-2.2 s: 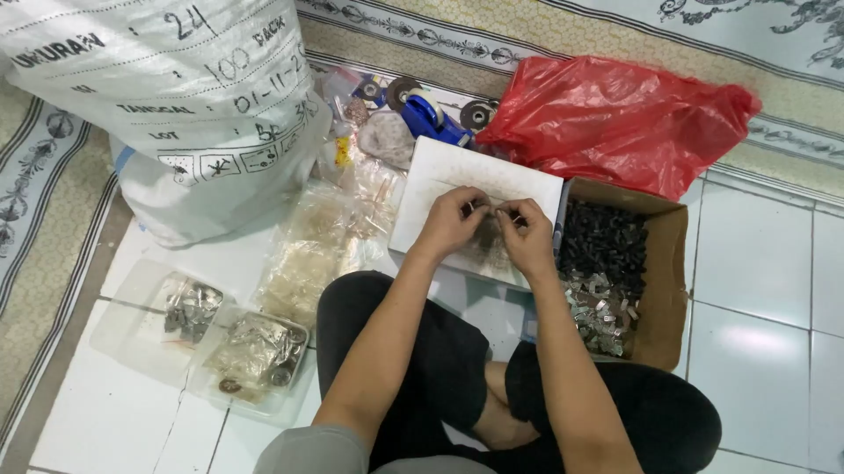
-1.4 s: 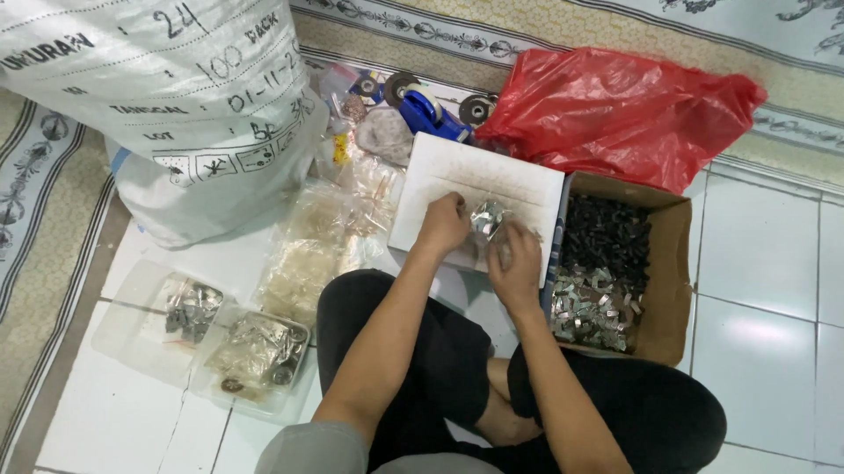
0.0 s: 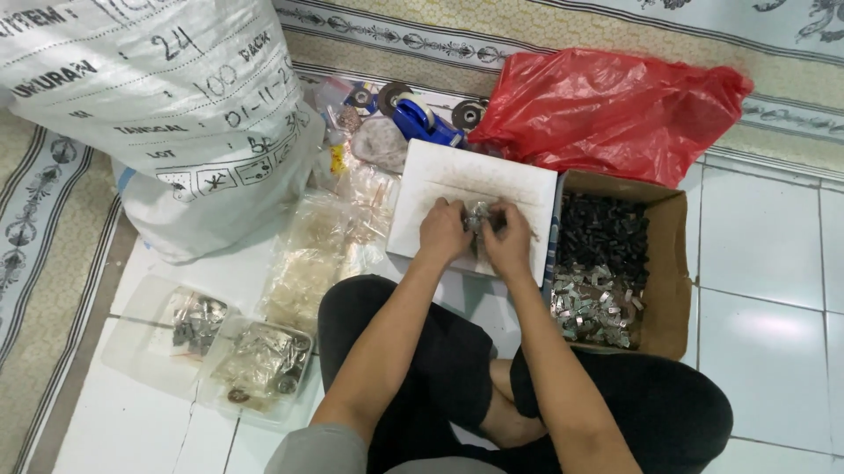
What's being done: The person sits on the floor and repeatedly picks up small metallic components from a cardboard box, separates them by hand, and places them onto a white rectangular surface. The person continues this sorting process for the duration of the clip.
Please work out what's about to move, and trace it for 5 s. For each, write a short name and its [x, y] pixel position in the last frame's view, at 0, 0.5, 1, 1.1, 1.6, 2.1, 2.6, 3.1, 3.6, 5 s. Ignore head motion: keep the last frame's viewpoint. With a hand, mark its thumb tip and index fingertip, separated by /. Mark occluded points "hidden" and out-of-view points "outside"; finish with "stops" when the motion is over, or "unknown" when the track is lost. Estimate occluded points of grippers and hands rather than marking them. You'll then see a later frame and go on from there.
small clear plastic bag of metal clips: [475, 216] [486, 221] [354, 209] [287, 243] [189, 306] [197, 318] stops
left hand: [466, 232]/[461, 217] [473, 219]/[476, 204] [339, 222]/[329, 205] [271, 261]/[263, 242] [201, 302]/[172, 296] [540, 292]/[550, 276] [592, 295]/[597, 284] [584, 296]/[581, 286] [579, 275]/[580, 270] [564, 268]/[569, 263]
right hand: [481, 221]/[490, 209] [502, 211]/[504, 207] [504, 214]/[505, 202] [504, 217]/[507, 206] [495, 234]/[496, 222] [598, 310]/[613, 293] [581, 293]/[573, 292] [592, 293]/[591, 286] [593, 282]/[590, 281] [567, 304]/[562, 274]

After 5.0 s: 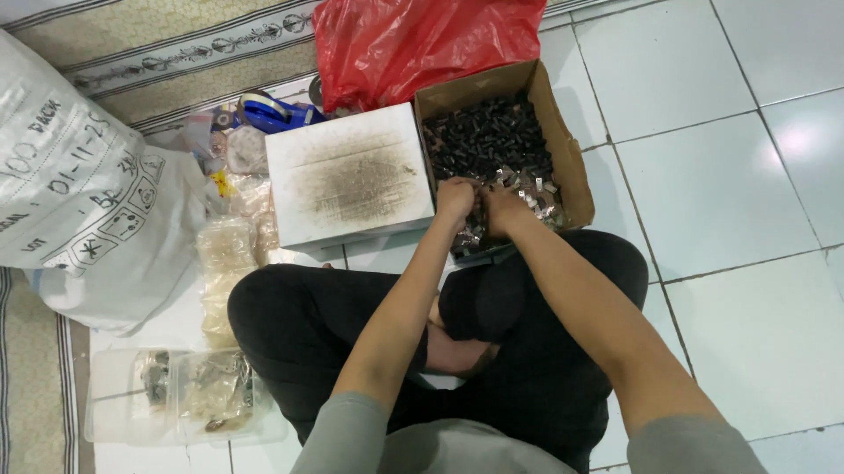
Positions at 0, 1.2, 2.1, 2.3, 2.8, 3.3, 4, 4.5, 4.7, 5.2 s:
left hand: [471, 189]/[479, 183] [492, 196]/[488, 187] [466, 171]/[476, 174] [461, 171]/[472, 173] [474, 180]/[479, 181] [484, 185]/[482, 179] [484, 178]/[482, 168] [478, 187]/[484, 173] stops
right hand: [489, 222]/[476, 196] [490, 189]/[493, 181] [488, 220]/[478, 194] [491, 217]/[476, 196] [487, 185]/[489, 175] [489, 178]/[490, 169] [493, 178]/[488, 170] [494, 178]/[493, 170] [489, 181]/[491, 171] [492, 187]/[493, 181]

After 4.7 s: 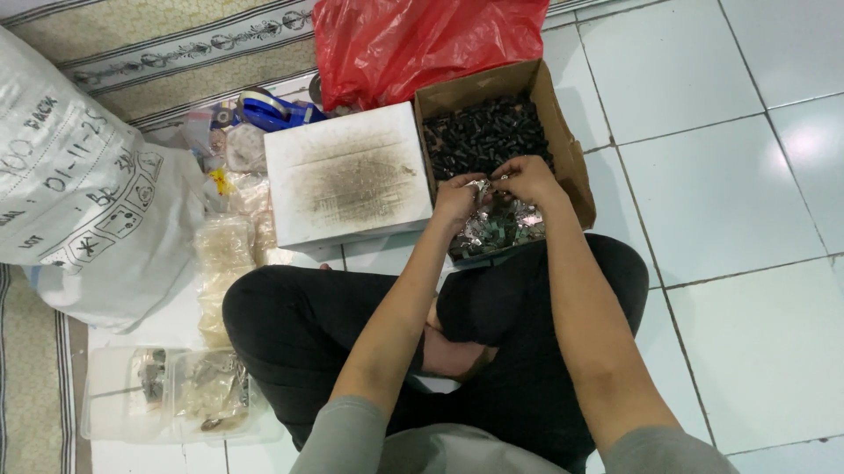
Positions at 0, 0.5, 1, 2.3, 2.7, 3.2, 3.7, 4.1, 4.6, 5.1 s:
bunch of small silver metal clips: [480, 188] [483, 193] [484, 191] [491, 187] [491, 191] [490, 194] [471, 175] [353, 179] stops
left hand: [480, 190]/[485, 176] [477, 191]/[483, 180] [476, 192]/[484, 179] [483, 189]/[487, 181] [490, 190]/[492, 182] [483, 191]/[491, 173] [466, 175]/[467, 163] [341, 181]/[346, 167] [323, 181]/[329, 163] [321, 184]/[328, 168]
right hand: [493, 185]/[494, 175] [495, 191]/[497, 185] [490, 195]/[495, 183] [502, 188]/[510, 184] [494, 189]/[498, 181] [498, 184]/[505, 179] [471, 176]/[476, 167] [354, 180]/[356, 171] [361, 172]/[355, 162] [365, 175]/[358, 169]

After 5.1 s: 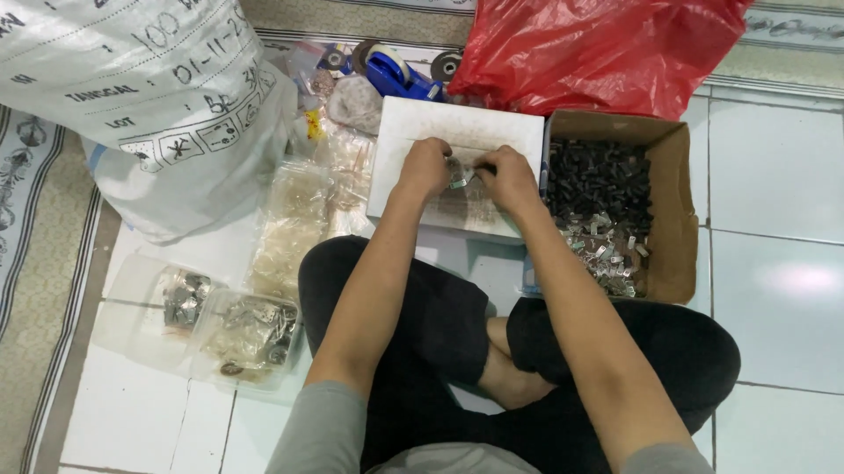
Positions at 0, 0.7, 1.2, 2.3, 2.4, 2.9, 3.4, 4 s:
left hand: [436, 166]/[446, 152] [433, 176]/[441, 158] [432, 174]/[437, 154] [444, 171]/[451, 149] [442, 166]/[450, 146] [447, 180]/[446, 162] [444, 173]/[445, 162] [444, 171]/[446, 160]
right hand: [479, 172]/[474, 163] [468, 178]/[461, 167] [465, 180]/[461, 169] [530, 207]/[532, 198] [563, 223]/[562, 217] [598, 266]/[600, 264] [587, 245]/[594, 241] [473, 176]/[469, 164]

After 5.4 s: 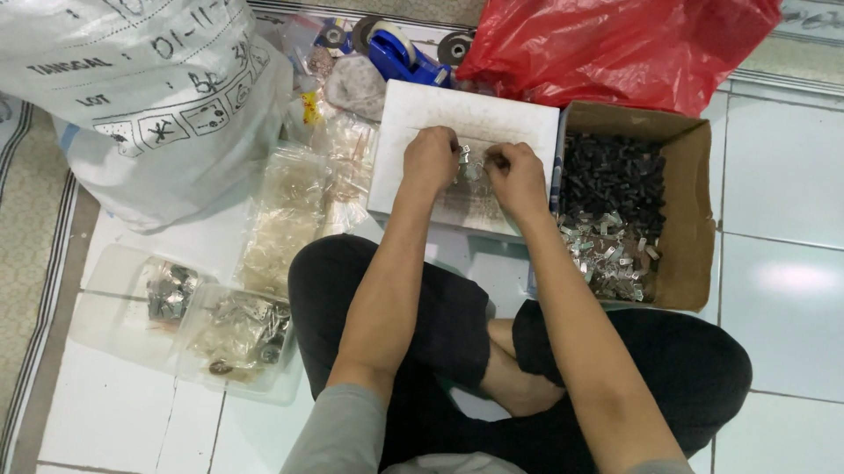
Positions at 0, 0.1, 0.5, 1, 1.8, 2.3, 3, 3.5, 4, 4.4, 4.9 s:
bunch of small silver metal clips: hidden hidden hidden hidden hidden hidden [588, 219] [596, 223] [603, 228] [608, 233] [585, 224]
left hand: [451, 154]/[454, 149] [450, 151]/[453, 147] [446, 158]/[453, 149] [447, 158]/[456, 146] [534, 175]/[535, 160] [596, 223]/[603, 214] [598, 206]/[600, 203] [591, 206]/[608, 197] [592, 216]/[597, 218] [602, 230]/[608, 227] [599, 211]/[607, 214]
right hand: [488, 165]/[488, 153] [487, 164]/[487, 154] [481, 163]/[480, 162] [491, 150]/[488, 149] [577, 247]/[581, 225] [568, 243]/[568, 233] [595, 235]/[596, 225] [549, 238]/[551, 241] [614, 233]/[614, 238] [619, 224]/[616, 222] [617, 216]/[619, 210]

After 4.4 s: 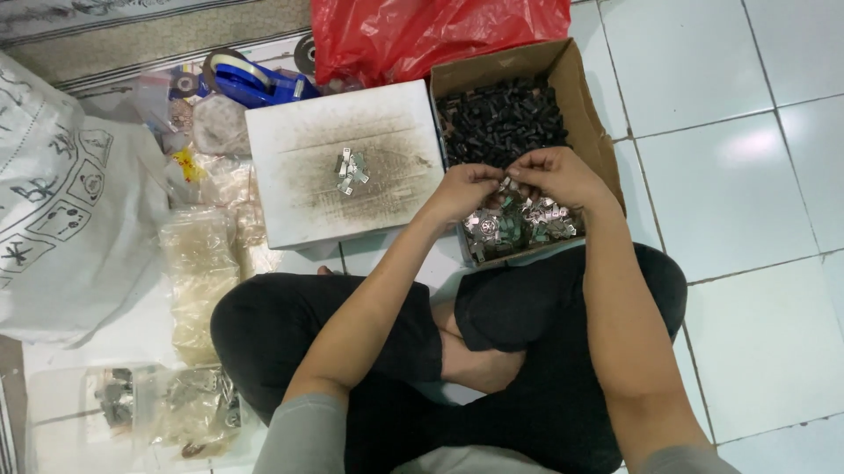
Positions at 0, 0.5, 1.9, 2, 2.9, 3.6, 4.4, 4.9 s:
bunch of small silver metal clips: [505, 184] [482, 183] [502, 184] [503, 183] [489, 184] [510, 174] stops
left hand: [499, 183]/[507, 178] [489, 167]/[500, 166] [491, 170]/[499, 170] [491, 171]/[500, 169] [493, 166]/[501, 169] [509, 179]/[506, 172] [512, 177]/[507, 169] [500, 173]/[506, 166]
right hand: [509, 173]/[507, 172] [510, 164]/[512, 157] [508, 192]/[513, 186] [510, 196]/[513, 186] [483, 209]/[487, 185] [510, 182]/[515, 175] [518, 170]/[518, 167] [525, 167]/[517, 165]

